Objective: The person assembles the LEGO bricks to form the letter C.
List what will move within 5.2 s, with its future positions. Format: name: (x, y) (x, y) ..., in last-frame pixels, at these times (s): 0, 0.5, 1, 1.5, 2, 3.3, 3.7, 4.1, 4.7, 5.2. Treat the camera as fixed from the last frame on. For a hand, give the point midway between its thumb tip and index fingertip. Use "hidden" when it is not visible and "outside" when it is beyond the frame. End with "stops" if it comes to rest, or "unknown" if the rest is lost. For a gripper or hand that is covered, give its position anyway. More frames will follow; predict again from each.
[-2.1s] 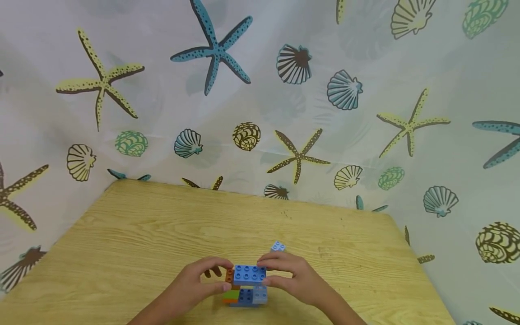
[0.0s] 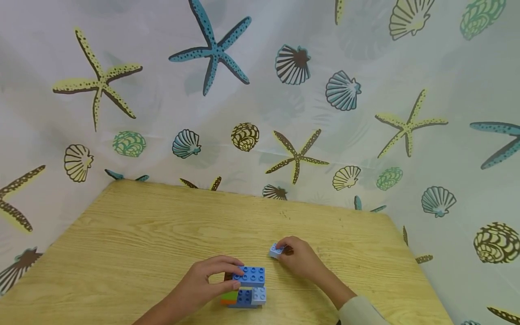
small light blue square brick: (276, 250) (278, 250) (277, 260) (270, 277) (267, 282) stops
right hand: (262, 243) (263, 243) (262, 253) (256, 270) (252, 274) stops

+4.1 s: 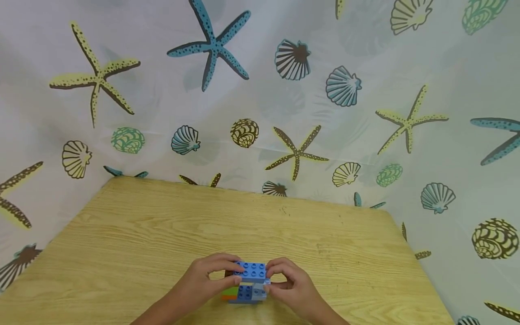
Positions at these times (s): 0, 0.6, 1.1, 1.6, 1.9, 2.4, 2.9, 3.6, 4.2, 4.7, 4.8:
right hand: (252, 269) (252, 271) (252, 269) (251, 264) (251, 263) (251, 261) (252, 260) (252, 259) (252, 258) (256, 260) (256, 261)

